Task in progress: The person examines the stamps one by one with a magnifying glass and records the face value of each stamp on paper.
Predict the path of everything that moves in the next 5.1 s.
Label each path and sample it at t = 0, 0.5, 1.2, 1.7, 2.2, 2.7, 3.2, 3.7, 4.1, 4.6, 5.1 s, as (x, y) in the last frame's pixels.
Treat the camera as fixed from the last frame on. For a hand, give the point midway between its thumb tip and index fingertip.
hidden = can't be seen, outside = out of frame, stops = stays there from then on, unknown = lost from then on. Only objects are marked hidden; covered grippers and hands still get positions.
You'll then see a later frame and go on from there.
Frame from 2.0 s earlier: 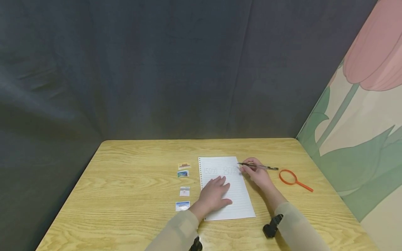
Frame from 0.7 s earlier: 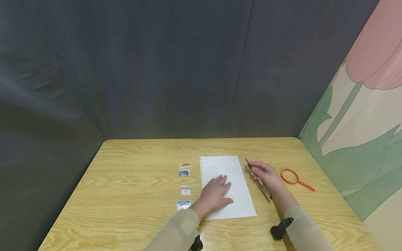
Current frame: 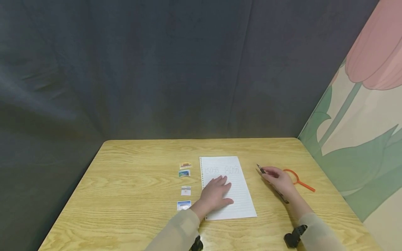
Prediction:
right hand: (267, 171) (269, 176) (268, 177) (269, 176) (275, 173) (287, 172) (303, 174) (308, 176) (306, 178) (305, 180) (304, 181)

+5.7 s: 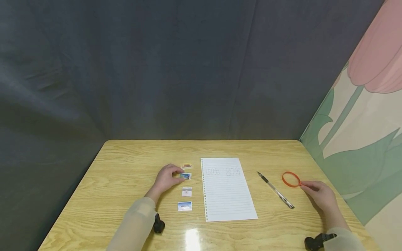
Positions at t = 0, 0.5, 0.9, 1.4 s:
orange magnifying glass: (299, 183) (300, 182) (289, 174) hidden
right hand: (306, 185) (307, 184) (295, 176) unknown

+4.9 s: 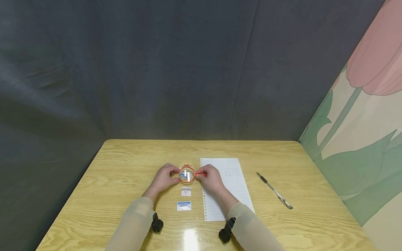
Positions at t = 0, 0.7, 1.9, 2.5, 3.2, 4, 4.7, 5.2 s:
orange magnifying glass: (195, 175) (197, 173) (295, 179) (298, 183) stops
right hand: (201, 176) (203, 175) (300, 181) (305, 185) (304, 182) (270, 179) stops

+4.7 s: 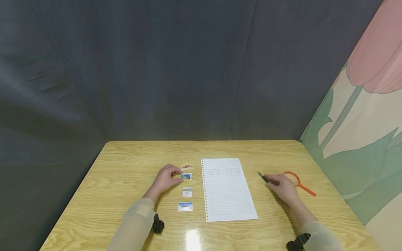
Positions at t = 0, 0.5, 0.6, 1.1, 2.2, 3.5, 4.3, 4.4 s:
black and clear pen: (276, 190) (275, 189) (275, 188) (268, 186) (259, 171) (229, 174) (226, 176) (226, 176)
left hand: (187, 178) (187, 177) (187, 177) (187, 177) (206, 181) (219, 206) stops
right hand: (270, 180) (271, 179) (270, 177) (266, 173) (249, 167) (219, 176) stops

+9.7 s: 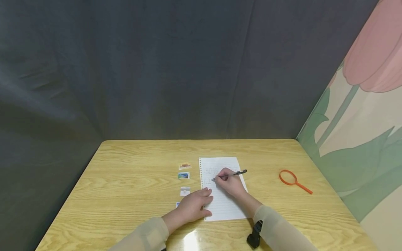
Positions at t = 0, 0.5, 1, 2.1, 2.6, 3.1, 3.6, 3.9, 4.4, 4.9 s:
black and clear pen: (229, 176) (232, 177) (231, 174) (235, 175) (233, 174) (234, 175) (235, 175) (233, 176) (238, 176) (235, 177)

